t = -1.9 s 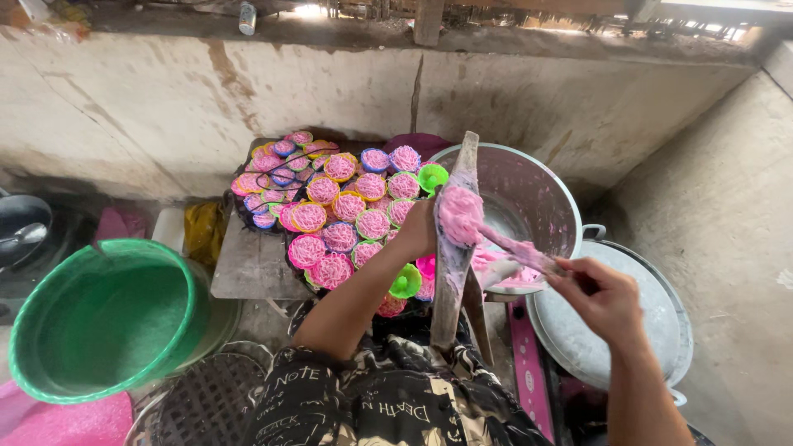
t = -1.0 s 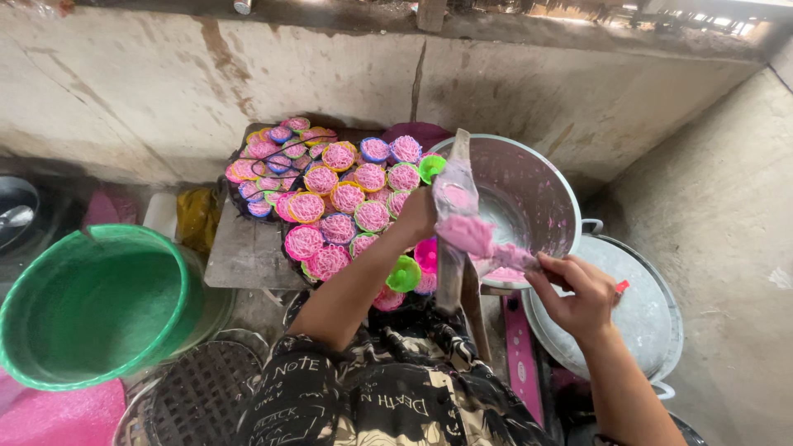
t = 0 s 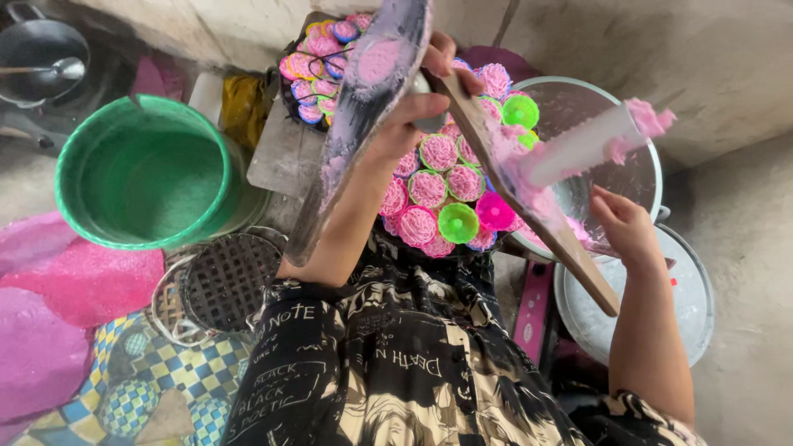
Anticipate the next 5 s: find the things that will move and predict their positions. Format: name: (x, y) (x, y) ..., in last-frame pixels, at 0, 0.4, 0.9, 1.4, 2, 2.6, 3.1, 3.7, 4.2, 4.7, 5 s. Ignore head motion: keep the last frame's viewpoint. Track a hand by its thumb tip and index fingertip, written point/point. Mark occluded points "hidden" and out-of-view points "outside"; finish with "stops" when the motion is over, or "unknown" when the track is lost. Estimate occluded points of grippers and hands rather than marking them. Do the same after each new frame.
wooden press handle with metal barrel: (369, 93) (404, 167) (423, 184) (413, 207) (495, 253) (532, 224) (512, 216) (504, 221) (537, 223) (556, 212) (530, 200)
wooden press handle with white plunger: (527, 186) (604, 263) (569, 202) (467, 191) (629, 218) (613, 210) (566, 201) (546, 211) (588, 218) (603, 201) (569, 190)
left hand: (447, 109)/(443, 74) (428, 203)/(451, 150) (425, 201)/(432, 178) (424, 227)/(423, 200) (439, 132)/(528, 1) (508, 36)/(572, 33) (456, 47)/(499, 53) (452, 62)/(479, 78) (484, 43)/(530, 67) (506, 42)/(544, 44) (481, 38)/(502, 62)
right hand: (594, 207)/(592, 196) (628, 288)/(586, 231) (505, 253)/(617, 186) (450, 267)/(486, 199) (662, 314)/(517, 296) (675, 303)/(570, 288) (622, 282)/(559, 261) (602, 302)/(572, 291) (648, 309)/(592, 306) (661, 256)/(615, 287) (620, 244)/(593, 276)

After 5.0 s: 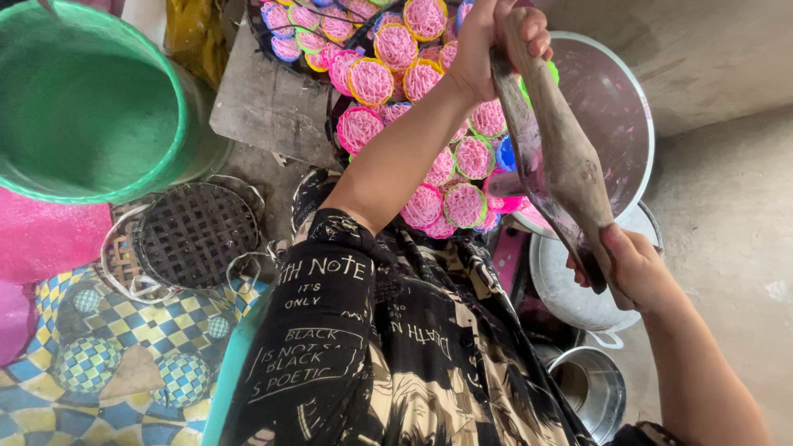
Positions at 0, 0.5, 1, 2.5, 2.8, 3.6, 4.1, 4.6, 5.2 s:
wooden press handle with metal barrel: (530, 173) (529, 197) (526, 199) (400, 210) (413, 210) (528, 223) (485, 169) (348, 125) (384, 168)
wooden press handle with white plunger: (572, 167) (563, 188) (563, 194) (363, 161) (381, 161) (603, 234) (710, 252) (521, 164) (488, 218)
long wooden spatula: (625, 240) (625, 240) (625, 240) (625, 240) (625, 240) (625, 240) (625, 240) (592, 230) (568, 221)
left hand: outside/(522, 12) outside/(539, 12) outside/(538, 22) (346, 115)/(402, 129) (383, 138)/(414, 137) (502, 215)/(500, 204) (493, 187)/(528, 148) (426, 160)/(408, 126) (434, 207)/(436, 179)
right hand: (611, 224)/(579, 251) (603, 240)/(583, 261) (594, 252)/(579, 265) (504, 154)/(513, 144) (509, 152)/(518, 140) (571, 238)/(607, 198) (790, 289)/(781, 272) (542, 197)/(550, 190) (589, 236)/(583, 240)

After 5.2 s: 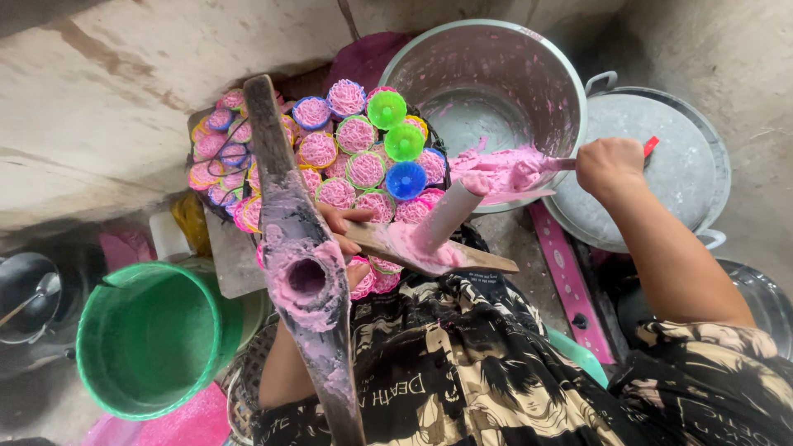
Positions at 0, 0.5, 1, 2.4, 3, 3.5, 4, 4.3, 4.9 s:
wooden press handle with metal barrel: (305, 270) (332, 272) (333, 255) (454, 162) (491, 179) (462, 157) (475, 179) (466, 177) (403, 165)
wooden press handle with white plunger: (421, 245) (435, 248) (430, 239) (488, 188) (475, 232) (495, 183) (463, 241) (457, 227) (473, 219)
long wooden spatula: (558, 165) (523, 168) (527, 157) (591, 141) (577, 151) (609, 115) (577, 161) (559, 160) (539, 156)
left hand: (373, 266)/(350, 249) (387, 259)/(377, 232) (386, 244)/(379, 210) (446, 157)/(440, 146) (477, 181)/(470, 162) (451, 157)/(446, 145) (460, 177)/(455, 162) (453, 169)/(445, 156) (438, 165)/(437, 137)
right hand: (589, 162)/(589, 168) (536, 172)/(540, 172) (547, 166)/(554, 167) (702, 151)/(694, 102) (641, 158)/(645, 121) (706, 129)/(709, 85) (649, 154)/(627, 129) (616, 163)/(581, 146) (597, 160)/(606, 133)

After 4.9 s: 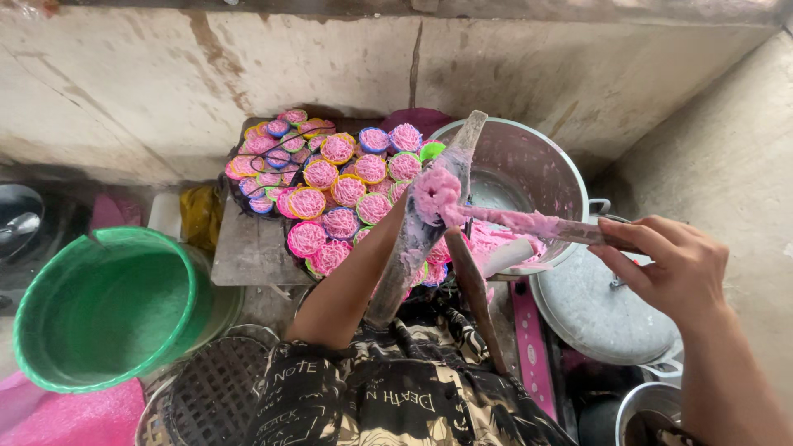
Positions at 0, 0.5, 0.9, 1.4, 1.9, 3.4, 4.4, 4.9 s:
wooden press handle with metal barrel: (430, 208) (490, 244) (454, 221) (440, 209) (448, 211) (379, 203) (262, 203) (340, 250)
wooden press handle with white plunger: (477, 273) (464, 286) (472, 282) (474, 278) (478, 289) (452, 271) (388, 270) (426, 212)
long wooden spatula: (551, 228) (578, 224) (567, 225) (514, 225) (499, 249) (554, 200) (512, 293) (514, 263)
left hand: (461, 216)/(465, 195) (481, 242)/(479, 226) (456, 228)/(453, 212) (450, 210)/(448, 193) (454, 219)/(448, 202) (413, 234)/(414, 219) (297, 237)/(301, 219) (377, 241)/(370, 217)
right hand: (598, 243)/(609, 223) (608, 250)/(621, 228) (632, 249)/(618, 223) (561, 247)/(575, 232) (551, 257)/(561, 240) (585, 243)/(592, 225) (549, 325)/(553, 301) (524, 298)/(529, 282)

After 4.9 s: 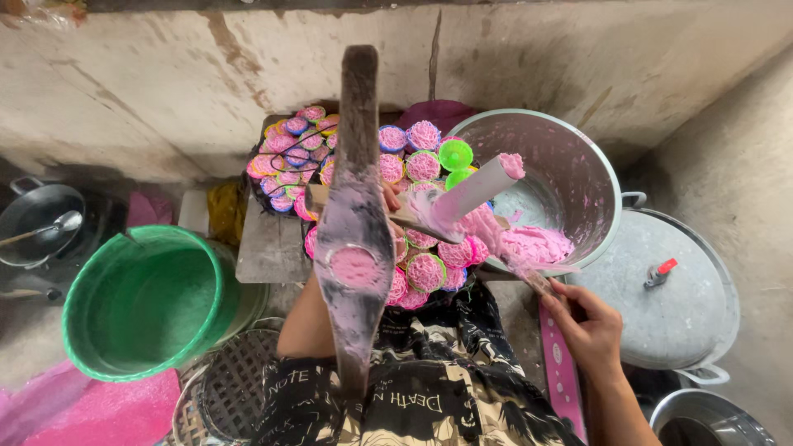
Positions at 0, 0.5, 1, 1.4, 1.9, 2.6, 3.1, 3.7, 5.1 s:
wooden press handle with metal barrel: (356, 254) (390, 274) (132, 352) (82, 392) (90, 390) (175, 312) (331, 226) (416, 234) (594, 321)
wooden press handle with white plunger: (444, 214) (423, 186) (270, 280) (217, 320) (244, 311) (326, 281) (468, 299) (501, 207) (734, 284)
long wooden spatula: (535, 275) (549, 235) (547, 244) stops
round tray of colorful molds with pink noodles: (403, 217) (403, 217) (403, 217) (393, 215) (406, 213) (424, 213) (394, 212) stops
left hand: (393, 245)/(386, 220) (399, 260)/(389, 233) (177, 342)/(157, 325) (122, 386)/(103, 374) (143, 376)/(117, 366) (219, 316)/(206, 299) (371, 258)/(371, 233) (410, 258)/(407, 238) (582, 201)/(646, 141)
right hand: (548, 300)/(554, 283) (579, 276)/(587, 259) (569, 221)/(570, 222) (510, 176)/(489, 181) (513, 176)/(499, 177) (521, 257)/(503, 250) (511, 299)/(466, 290) (485, 277)/(516, 192) (728, 302)/(556, 294)

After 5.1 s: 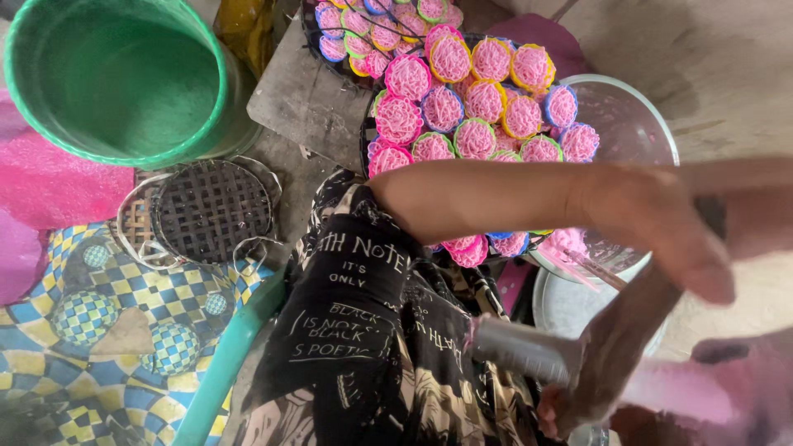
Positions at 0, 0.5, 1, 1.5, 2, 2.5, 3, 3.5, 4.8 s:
wooden press handle with metal barrel: (601, 353) (571, 245) (549, 227) (568, 233) (562, 230) (615, 233) (563, 221) (569, 228) (436, 183)
wooden press handle with white plunger: (743, 390) (678, 258) (629, 229) (630, 233) (614, 234) (699, 248) (611, 225) (606, 233) (455, 177)
left hand: (692, 261)/outside (640, 72)/(701, 56) (576, 33)/(629, 44) (588, 31)/(625, 52) (578, 37)/(602, 60) (676, 27)/(734, 77) (587, 34)/(590, 82) (585, 42)/(610, 63) (453, 206)/(471, 158)
right hand: (728, 401)/(567, 302) (696, 359)/(573, 294) (651, 324)/(561, 269) (652, 329)/(596, 273) (631, 325)/(587, 290) (727, 328)/(609, 292) (632, 283)/(587, 293) (625, 291)/(600, 295) (482, 235)/(506, 180)

